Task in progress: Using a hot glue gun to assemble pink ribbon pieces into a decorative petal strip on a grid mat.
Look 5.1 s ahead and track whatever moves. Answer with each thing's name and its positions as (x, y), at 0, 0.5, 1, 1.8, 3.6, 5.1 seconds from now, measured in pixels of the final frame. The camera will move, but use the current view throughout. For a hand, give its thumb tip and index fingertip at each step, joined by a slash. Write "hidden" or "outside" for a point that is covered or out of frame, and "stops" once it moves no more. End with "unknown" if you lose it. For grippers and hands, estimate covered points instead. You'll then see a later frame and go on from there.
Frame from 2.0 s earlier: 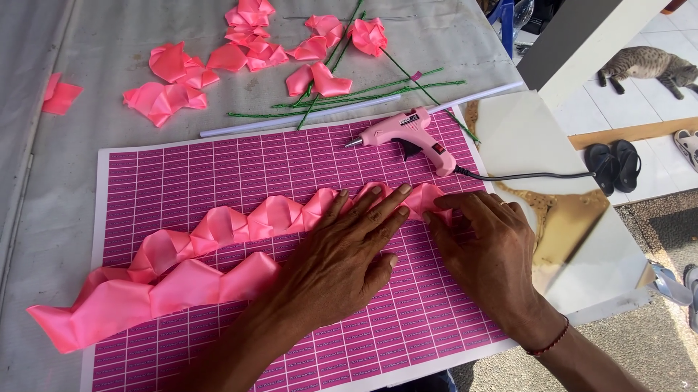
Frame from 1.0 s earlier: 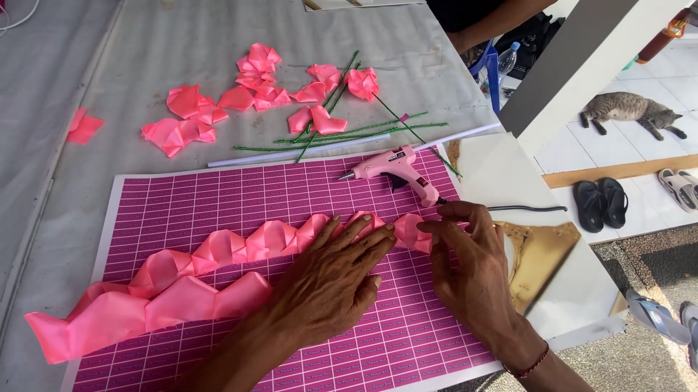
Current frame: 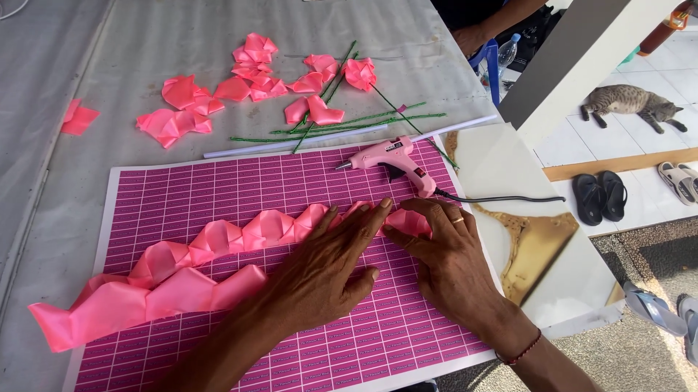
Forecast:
pink hot glue gun: (390, 156) (390, 156) (390, 156) (390, 156) (390, 156) (441, 98)
long pink ribbon petal strip: (218, 241) (215, 239) (198, 236) (195, 245) (208, 349) (237, 315)
left hand: (371, 270)/(385, 208) (376, 251)/(387, 199) (377, 258)/(405, 220) (226, 329)/(234, 287) outside (42, 317)/(27, 286)
right hand: (426, 259)/(383, 223) (422, 258)/(380, 221) (449, 212)/(436, 180) (424, 253)/(406, 220) (486, 226)/(494, 197) (462, 118)/(460, 113)

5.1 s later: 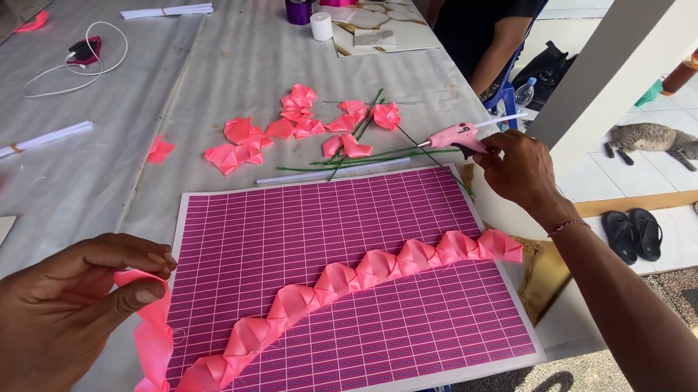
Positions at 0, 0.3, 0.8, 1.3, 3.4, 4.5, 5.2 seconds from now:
pink hot glue gun: (460, 136) (457, 152) stops
long pink ribbon petal strip: (292, 305) (293, 302) (289, 303) (319, 292) (399, 206) (334, 238) (345, 240)
two-petal pink ribbon piece: hidden hidden hidden hidden hidden (536, 139) (522, 203)
left hand: (159, 291)/(154, 266) (157, 288)/(153, 260) (149, 235)/(139, 208) (363, 216)/(325, 153) (228, 310)/(247, 278) (223, 321)/(215, 299) (328, 288)/(312, 247)
right hand: (479, 153)/(478, 149) (481, 165)/(476, 157) (460, 175)/(461, 153) (370, 272)/(365, 195) outside (576, 129)/(585, 118) (557, 185)/(568, 185)

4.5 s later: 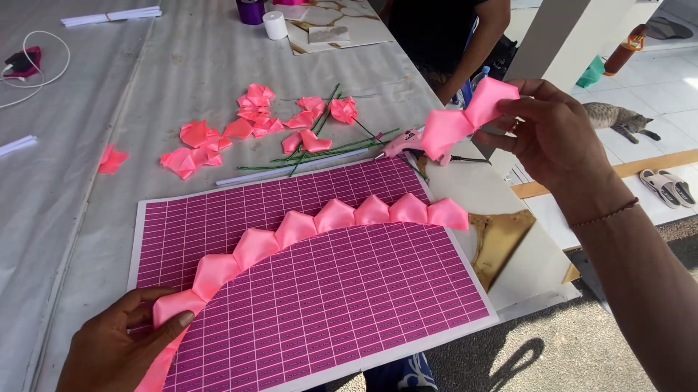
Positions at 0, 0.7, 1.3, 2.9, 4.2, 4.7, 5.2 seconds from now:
pink hot glue gun: (410, 143) (410, 143) (410, 143) (410, 143) (408, 142) (415, 96) (338, 226)
long pink ribbon petal strip: (297, 229) (302, 226) (302, 226) hidden (409, 214) stops
two-petal pink ribbon piece: (468, 118) (461, 177) (372, 203) (230, 274) (237, 293) (226, 292) (227, 287)
left hand: (189, 318)/(180, 299) (288, 273)/(270, 236) (359, 218)/(362, 196) (261, 281)/(267, 282) (281, 337)/(300, 323) (278, 312)/(278, 272) (269, 311)/(283, 275)
right hand: (502, 106)/(508, 96) (490, 158)/(499, 157) (418, 196)/(428, 176) unknown

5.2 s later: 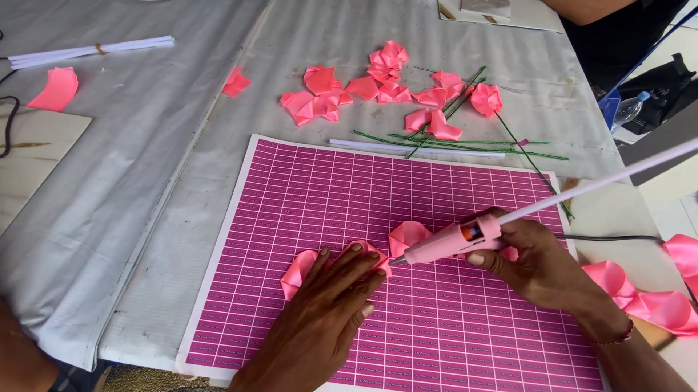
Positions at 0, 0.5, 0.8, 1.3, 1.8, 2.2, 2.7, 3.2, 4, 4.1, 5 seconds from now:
pink hot glue gun: (460, 238) (460, 247) (458, 248) (457, 249) (455, 247) (456, 246) (456, 245) (460, 235) (448, 166) stops
long pink ribbon petal strip: (600, 277) (600, 277) (600, 277) (600, 277) (600, 277) (600, 277) (600, 277) (600, 277) (600, 277) (600, 277) (539, 262)
right hand: (475, 259)/(463, 237) (470, 266)/(454, 240) (470, 267)/(454, 240) (466, 267)/(449, 243) (465, 264)/(449, 241) (466, 264)/(448, 241) (465, 262)/(452, 239) (470, 252)/(463, 229) (456, 176)/(472, 160) (454, 188)/(461, 177) (410, 262)/(412, 254)

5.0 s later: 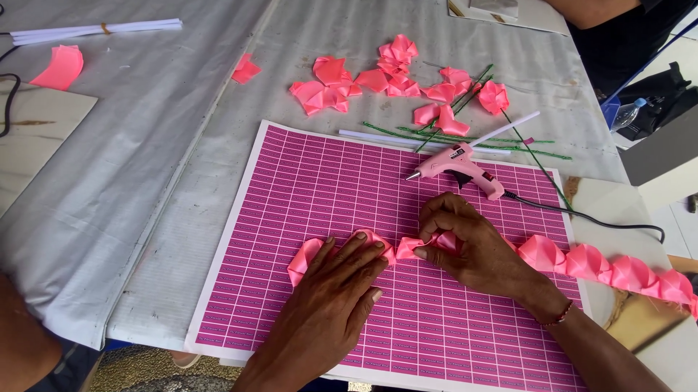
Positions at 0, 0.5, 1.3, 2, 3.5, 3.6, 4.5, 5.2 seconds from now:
left hand: (377, 292)/(391, 252) (379, 292)/(389, 252) (380, 293)/(390, 252) (374, 296)/(394, 258) (350, 297)/(345, 250) (372, 297)/(390, 256) stops
right hand: (415, 252)/(418, 244) (412, 252)/(409, 239) (413, 244)/(412, 233) (413, 244)/(411, 234) (418, 244)/(416, 230) (422, 244)/(418, 231) (426, 263)/(395, 251) (436, 268)/(396, 256)

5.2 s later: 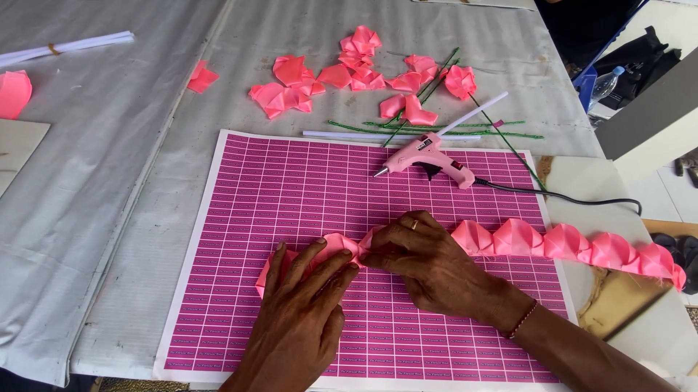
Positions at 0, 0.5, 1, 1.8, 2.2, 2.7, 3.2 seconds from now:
long pink ribbon petal strip: (517, 238) (515, 237) (513, 237) (522, 244) (527, 254) (469, 240) (474, 246)
two-petal pink ribbon piece: (308, 260) (308, 259) (306, 260) (307, 260) (303, 268) (310, 258) (323, 269)
left hand: (339, 306)/(358, 265) (338, 307)/(357, 263) (339, 308)/(357, 264) (337, 304)/(356, 267) (335, 304)/(352, 270) (337, 297)/(339, 267) (334, 292)/(331, 218)
right hand: (405, 267)/(361, 259) (400, 271)/(361, 262) (402, 275)/(360, 262) (393, 265)/(359, 263) (422, 253)/(382, 236) (604, 284)/(593, 227) (608, 287)/(585, 245)

